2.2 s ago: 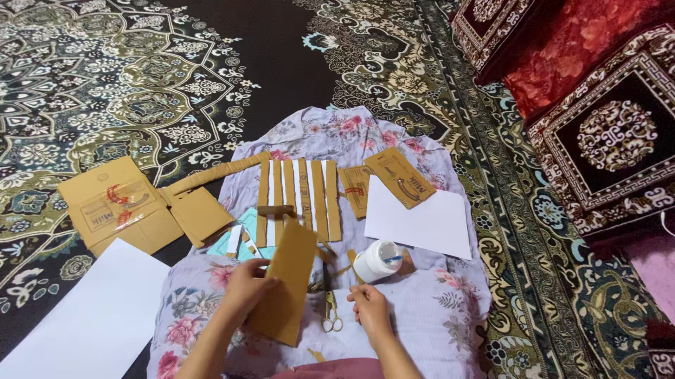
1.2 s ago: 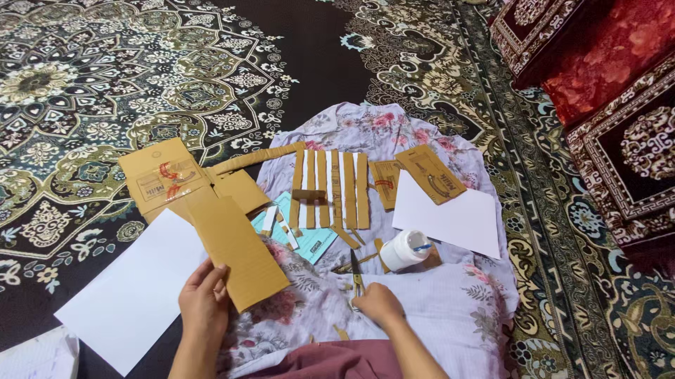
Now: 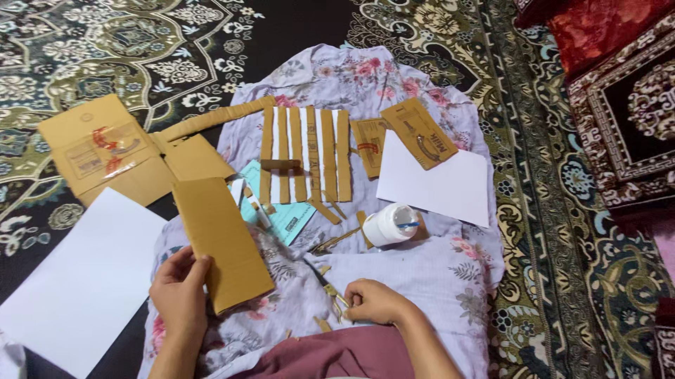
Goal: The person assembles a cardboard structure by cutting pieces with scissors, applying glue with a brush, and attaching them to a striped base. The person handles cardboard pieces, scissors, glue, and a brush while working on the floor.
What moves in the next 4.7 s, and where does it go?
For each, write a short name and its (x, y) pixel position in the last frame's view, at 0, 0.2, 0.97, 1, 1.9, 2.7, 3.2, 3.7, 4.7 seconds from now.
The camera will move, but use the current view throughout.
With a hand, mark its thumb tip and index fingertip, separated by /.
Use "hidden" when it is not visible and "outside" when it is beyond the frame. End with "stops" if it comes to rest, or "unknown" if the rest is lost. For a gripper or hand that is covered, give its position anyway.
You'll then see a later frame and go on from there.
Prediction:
long brown cardboard piece: (223, 244) (223, 244) (240, 248) (241, 247) (229, 288) (221, 295) stops
small razor blade: (320, 249) (320, 249) (326, 248) (328, 248) (213, 271) (177, 286) (173, 285) hidden hidden
left hand: (203, 258)/(197, 247) (203, 255)/(196, 246) (213, 264)/(210, 252) (214, 264)/(211, 252) (175, 309)/(180, 310) (179, 306)/(187, 297) (177, 306)/(184, 296) (177, 301)/(187, 298) (171, 302)/(184, 300)
right hand: (346, 316)/(350, 309) (344, 317)/(343, 306) (332, 250)/(333, 248) (336, 248)/(336, 247) (218, 270)/(221, 281) (180, 289)/(194, 289) (178, 288)/(194, 288) (179, 285)/(194, 282) (176, 290)/(193, 286)

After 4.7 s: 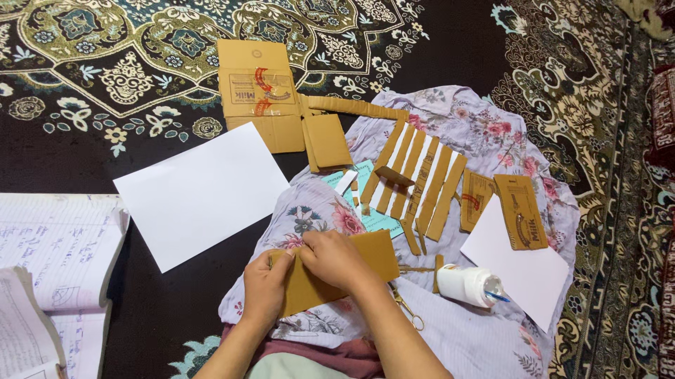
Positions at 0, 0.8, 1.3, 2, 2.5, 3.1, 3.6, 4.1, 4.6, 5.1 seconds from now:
long brown cardboard piece: (333, 272) (333, 271) (332, 271) (330, 270) (328, 271) (330, 270) (331, 270) (314, 239) (368, 258) (411, 293)
small razor blade: hidden hidden hidden hidden hidden hidden (309, 287) (320, 300) hidden hidden
left hand: (289, 253)/(294, 257) (287, 253)/(292, 260) (286, 253)/(290, 257) (286, 252)/(290, 258) (283, 253)/(287, 257) (281, 254)/(285, 258) (282, 252)/(288, 258) (261, 240)/(268, 242) (314, 235)/(322, 239) (391, 273)/(386, 265)
right hand: (303, 247)/(312, 250) (311, 272)/(315, 275) (319, 259)/(321, 267) (304, 247)/(309, 250) (303, 257)/(305, 258) (306, 271)/(310, 275) (311, 295)/(314, 297) (325, 304)/(333, 309) (384, 308)/(432, 269) (414, 306)/(433, 272)

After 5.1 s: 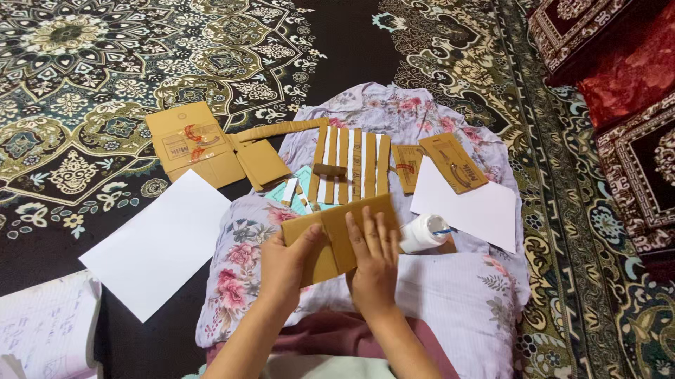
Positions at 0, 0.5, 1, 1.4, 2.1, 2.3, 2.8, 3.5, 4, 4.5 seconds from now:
long brown cardboard piece: (342, 239) (324, 248) (312, 225) (327, 234) (312, 229) (314, 232) (308, 231) (307, 238) (308, 240) (331, 229)
gold-handled scissors: (364, 268) (364, 268) (364, 268) (367, 264) (401, 261) (423, 262) (348, 293) (329, 272) (324, 281) (330, 282)
left hand: (315, 227)/(315, 226) (312, 224)/(313, 223) (307, 226)/(308, 216) (319, 234)/(326, 221) (288, 221)/(304, 193) (295, 226)/(309, 195) (279, 224)/(295, 196) (286, 234)/(301, 202) (283, 235)/(302, 203) (294, 225)/(301, 214)
right hand: (353, 251)/(351, 215) (333, 259)/(335, 221) (374, 256)/(372, 241) (381, 285)/(390, 277) (422, 284)/(415, 287) (418, 283)/(409, 293) (373, 322)/(377, 360) (346, 298)/(351, 334) (339, 312)/(345, 342) (337, 317)/(340, 333)

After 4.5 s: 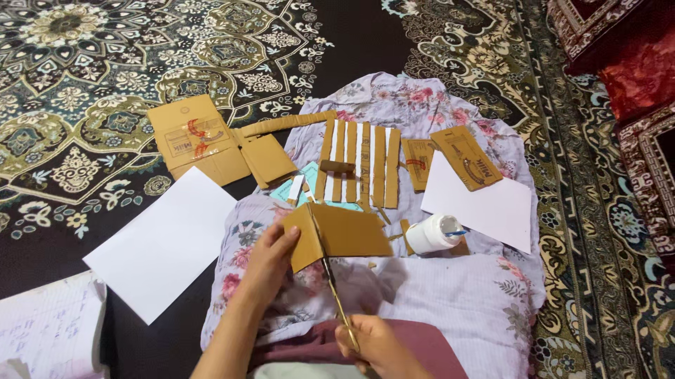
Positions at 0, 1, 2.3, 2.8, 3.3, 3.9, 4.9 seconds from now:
long brown cardboard piece: (333, 234) (357, 233) (352, 234) (356, 238) (360, 236) (369, 240) (359, 244)
gold-handled scissors: (333, 288) (351, 288) (348, 283) (353, 285) (350, 287) (360, 290) (356, 294)
left hand: (294, 231)/(302, 217) (314, 233)/(320, 237) (320, 235)/(318, 231) (328, 243)/(324, 236) (323, 242)/(320, 237) (331, 248)/(325, 245) (320, 243)/(321, 237)
right hand: (340, 326)/(344, 343) (359, 321)/(350, 343) (351, 327)/(355, 344) (361, 318)/(358, 349) (352, 328)/(355, 347) (363, 329)/(363, 354) (373, 332)/(349, 353)

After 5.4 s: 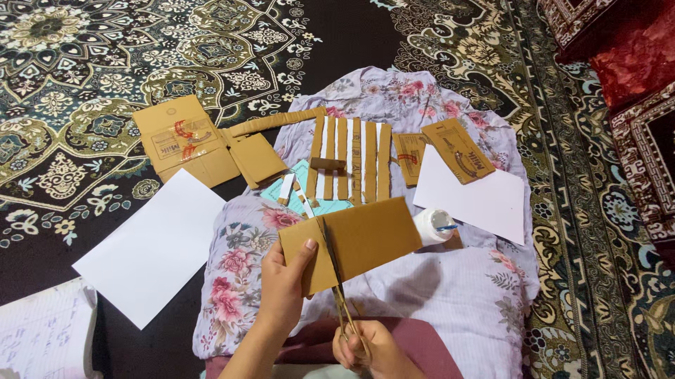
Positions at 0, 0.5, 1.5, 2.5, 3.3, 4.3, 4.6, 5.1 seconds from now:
long brown cardboard piece: (350, 242) (362, 234) (351, 245) (343, 249) stops
small cardboard rectangle: hidden hidden (319, 266) (307, 271) (319, 265) (328, 293) (338, 278) (282, 248)
gold-handled scissors: (340, 290) (336, 291) (344, 295) (373, 279) (407, 270) (400, 271) (403, 276) (337, 298)
left hand: (310, 243)/(311, 240) (305, 242)/(311, 237) (322, 251)/(322, 244) (305, 258)/(308, 252) (311, 273)/(313, 252) (322, 287)/(317, 253) (344, 281)/(344, 268) (285, 242)/(290, 250)
right hand: (354, 339)/(351, 356) (340, 335)/(345, 347) (349, 327)/(349, 345) (364, 305)/(354, 317) (386, 307)/(357, 282) (382, 290)/(363, 299) (366, 291)/(364, 301) (348, 359)/(341, 357)

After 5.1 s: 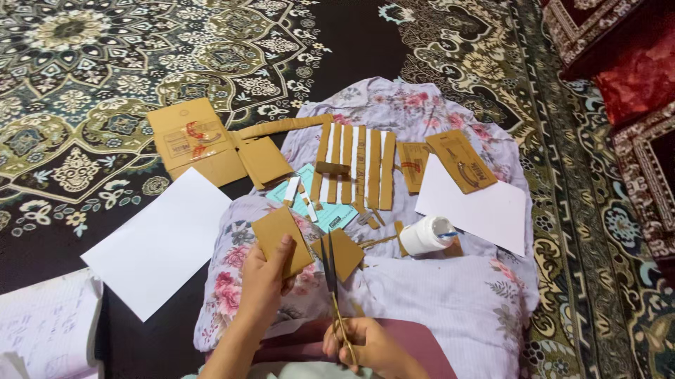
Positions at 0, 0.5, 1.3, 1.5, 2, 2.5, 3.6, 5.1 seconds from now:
small cardboard rectangle: (283, 242) (285, 243) (302, 252) (309, 254) (338, 230) (353, 192) (365, 152) (361, 216)
gold-handled scissors: (334, 297) (338, 296) (348, 288) stops
left hand: (285, 237)/(290, 245) (285, 235)/(290, 241) (303, 243)/(308, 249) (310, 247)/(314, 251) (338, 231)/(337, 219) (347, 203)/(352, 198) (315, 203)/(300, 198) (354, 217)/(366, 219)
right hand: (343, 355)/(335, 353) (329, 346)/(330, 350) (398, 282)/(380, 269) (391, 278)/(376, 270) (397, 240)/(383, 260) (368, 201)/(361, 182) (373, 154)/(372, 148) (440, 219)/(444, 216)

